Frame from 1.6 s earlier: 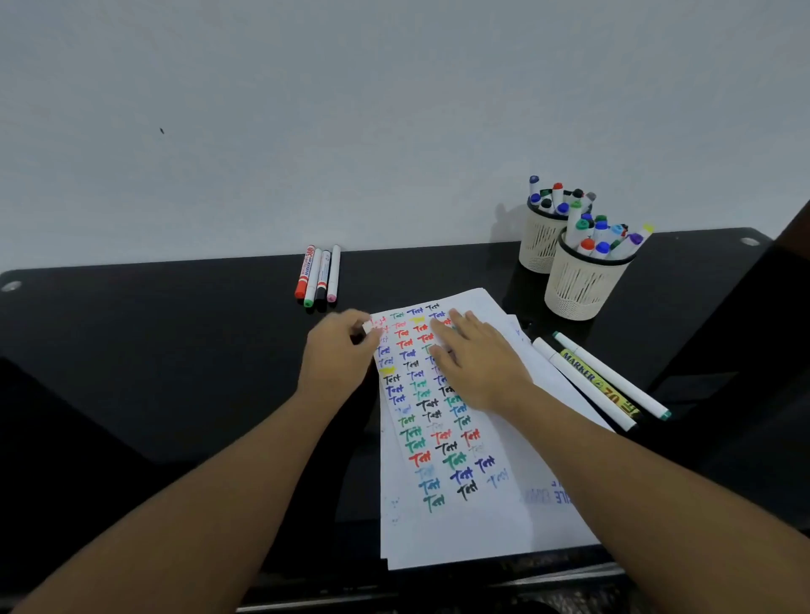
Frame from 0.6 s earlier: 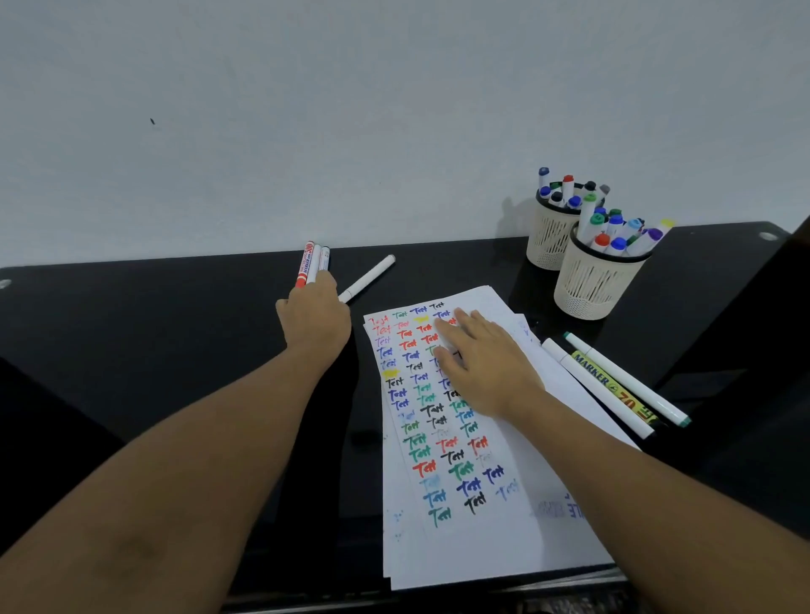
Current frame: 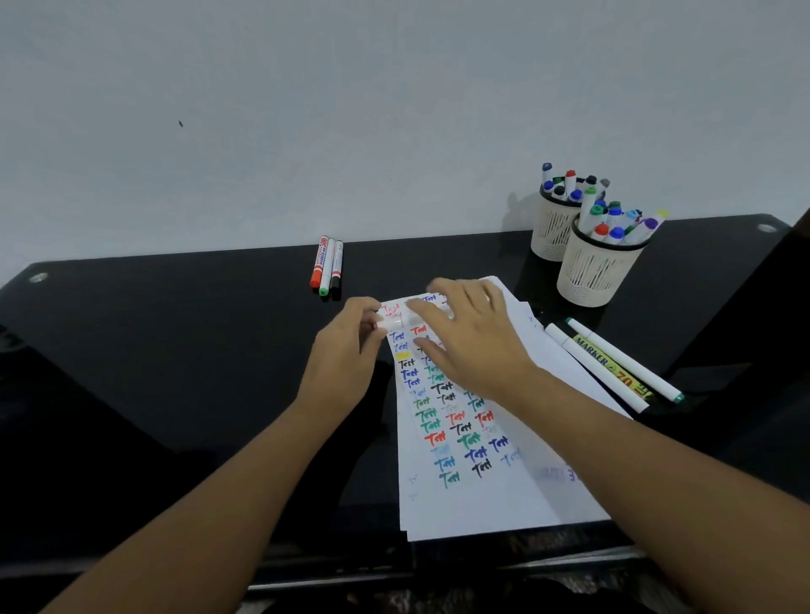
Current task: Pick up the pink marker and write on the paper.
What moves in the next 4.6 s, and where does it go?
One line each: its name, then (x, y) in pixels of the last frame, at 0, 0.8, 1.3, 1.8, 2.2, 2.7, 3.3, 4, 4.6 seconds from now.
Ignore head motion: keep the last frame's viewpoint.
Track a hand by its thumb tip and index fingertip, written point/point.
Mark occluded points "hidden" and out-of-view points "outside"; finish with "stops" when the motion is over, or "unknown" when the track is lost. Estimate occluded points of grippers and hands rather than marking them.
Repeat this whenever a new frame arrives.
white marker with pink end: (405, 320) (411, 345) (471, 345) (527, 298) (535, 328) stops
left hand: (381, 330)/(380, 309) (389, 353)/(394, 345) (423, 387)/(404, 321) (422, 396)/(414, 342) stops
right hand: (420, 338)/(420, 303) (411, 347)/(404, 322) (479, 337)/(459, 313) (504, 303)/(489, 305) (495, 325)/(490, 332) (491, 331)/(485, 342) (496, 331)/(491, 341) (497, 329)/(492, 337) (502, 328)/(497, 337)

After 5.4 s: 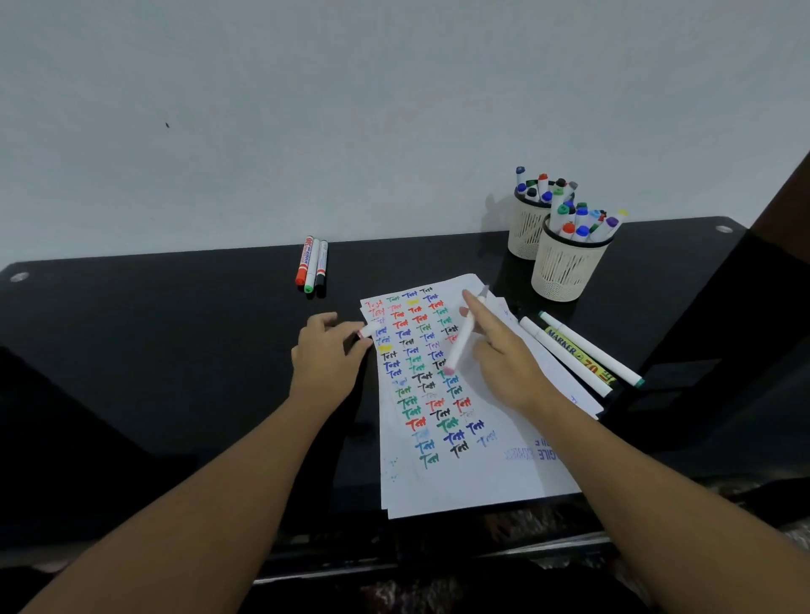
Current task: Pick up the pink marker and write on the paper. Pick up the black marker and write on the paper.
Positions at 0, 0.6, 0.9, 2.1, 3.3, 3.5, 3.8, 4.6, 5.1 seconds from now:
white marker with pink end: (463, 335) (432, 334) (428, 331) (438, 333) (481, 278) (495, 250) (546, 171) (562, 155) (557, 159)
left hand: (364, 340)/(360, 323) (358, 332)/(364, 323) (362, 333)/(366, 324) (405, 363)/(383, 327) (406, 362)/(384, 324) (405, 359)/(382, 323) stops
right hand: (481, 340)/(463, 297) (433, 337)/(427, 326) (428, 335)/(422, 319) (427, 338)/(411, 300) (455, 296)/(463, 279) (479, 256)/(481, 253) (544, 162)/(549, 166) (556, 152)/(558, 173) (566, 141)/(573, 127)

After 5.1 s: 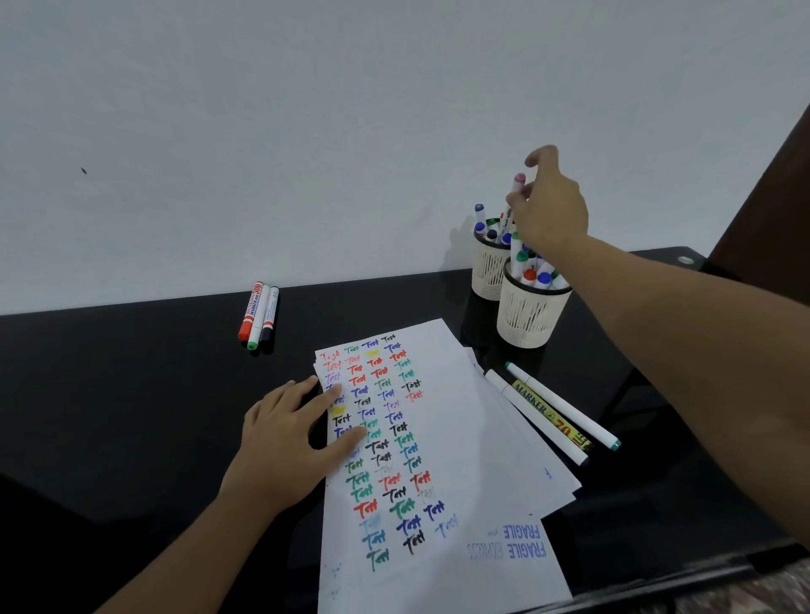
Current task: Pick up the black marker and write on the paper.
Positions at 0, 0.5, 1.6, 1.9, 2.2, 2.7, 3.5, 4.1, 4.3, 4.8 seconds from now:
white marker with pink end: (514, 201) hidden (500, 224) stops
black marker with red label: (270, 313) (270, 313) (270, 313) (269, 309) (274, 324) (319, 342) (350, 409) (370, 397) (389, 340) (473, 384)
left hand: (358, 429)/(337, 380) (357, 429)/(338, 382) (310, 367)/(299, 347) (280, 350)/(257, 329) (284, 353)/(264, 347) (274, 374)/(273, 351) (331, 433)/(328, 404) (321, 423)/(322, 406) (326, 429)/(319, 394) (368, 475)/(361, 408)
right hand: (522, 183)/(527, 169) (504, 209)/(503, 210) (375, 395)/(378, 362) (374, 396)/(377, 361) (374, 396)/(377, 363) (374, 396)/(379, 354) (345, 414)/(340, 400) (358, 405)/(355, 372) (402, 375)/(375, 358) (444, 376)/(428, 383)

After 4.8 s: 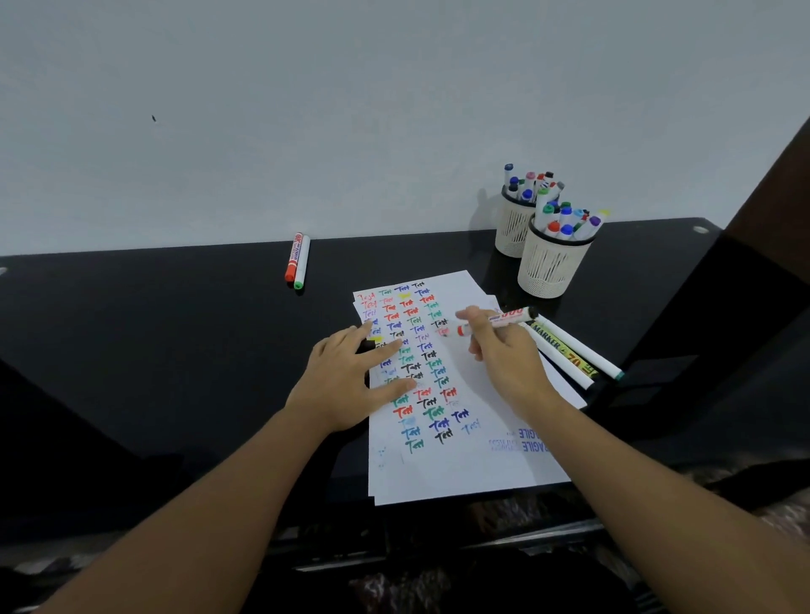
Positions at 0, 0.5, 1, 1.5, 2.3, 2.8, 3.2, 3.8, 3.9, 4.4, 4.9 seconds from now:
black marker with red label: (497, 320) (488, 326) (485, 328) (488, 329) (493, 326) (495, 325) (508, 322) (470, 331) (471, 329) (456, 318) (427, 339)
left hand: (409, 382)/(398, 337) (409, 382)/(397, 341) (410, 381)/(397, 340) (411, 382)/(398, 341) (412, 381)/(399, 340) (411, 382)/(399, 341) (379, 357)/(373, 312) (362, 347)/(370, 333) stops
right hand: (474, 307)/(459, 315) (459, 323)/(460, 326) (460, 324)/(458, 330) (464, 324)/(462, 334) (468, 322)/(467, 332) (473, 321)/(474, 338) (488, 311)/(481, 308) (461, 327)/(452, 301) (462, 329)/(448, 313) (451, 324)/(460, 304) (428, 340)/(416, 326)

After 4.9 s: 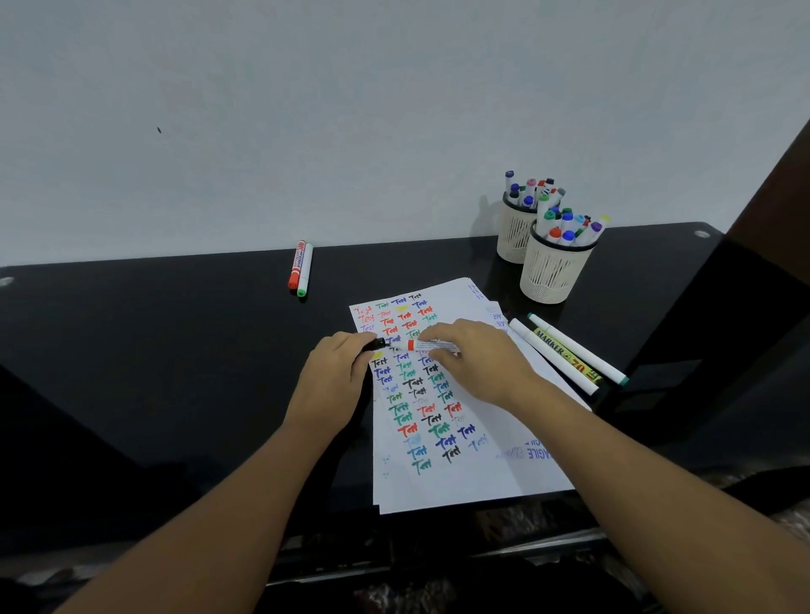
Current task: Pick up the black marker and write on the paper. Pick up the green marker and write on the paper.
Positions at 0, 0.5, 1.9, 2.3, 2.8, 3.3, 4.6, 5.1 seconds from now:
black marker with red label: (430, 346) (419, 350) (428, 329) (442, 318) (462, 298) (489, 239) (533, 178) (532, 188)
left hand: (366, 348)/(371, 334) (368, 352)/(373, 337) (393, 365)/(376, 333) (397, 359)/(371, 316) (396, 363)/(379, 321) stops
right hand: (431, 347)/(419, 332) (421, 350)/(410, 335) (428, 334)/(405, 300) (446, 329)/(417, 298) (442, 291)/(439, 294) (476, 241)/(478, 244) (539, 172)/(544, 159) (525, 181)/(530, 178)

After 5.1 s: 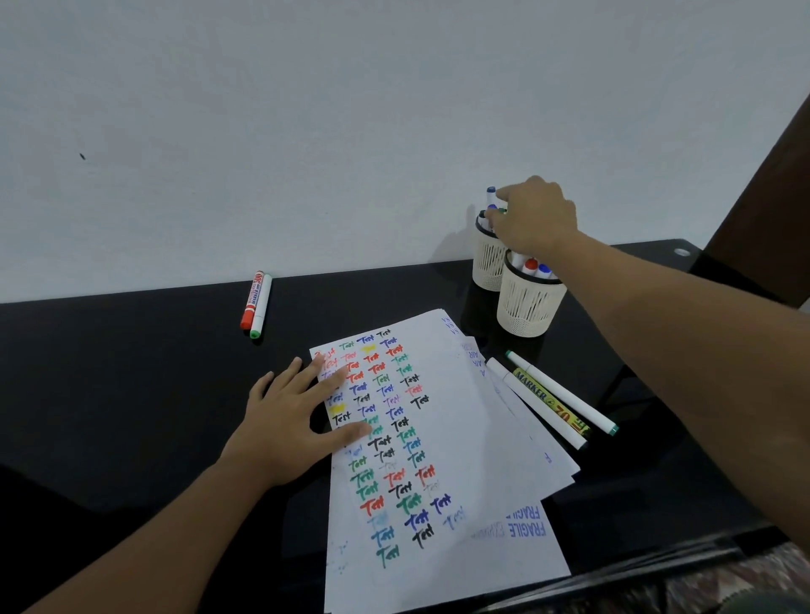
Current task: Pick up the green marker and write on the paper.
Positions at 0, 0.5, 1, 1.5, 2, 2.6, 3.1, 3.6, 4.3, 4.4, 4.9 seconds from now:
white marker with green ends: (261, 306) (261, 306) (261, 306) (259, 305) (298, 315) (372, 380) (366, 389) (439, 401) (477, 386) (473, 394) (482, 397)
left hand: (362, 426)/(345, 365) (363, 425)/(335, 362) (302, 360)/(290, 337) (268, 325)/(245, 332) (256, 337)/(255, 336) (341, 387)/(341, 377) (352, 395)/(353, 384) (339, 422)/(336, 382) (370, 450)/(358, 388) (369, 451)/(359, 390) (374, 456)/(362, 390)
right hand: (497, 207)/(502, 203) (386, 357)/(386, 319) (385, 393)/(390, 351) (382, 392)/(389, 349) (387, 386)/(398, 339) (371, 381)/(367, 367) (371, 388)/(377, 391) (437, 368)/(404, 371) (446, 380)/(435, 381) (434, 392)/(433, 382) (438, 398)/(440, 403)

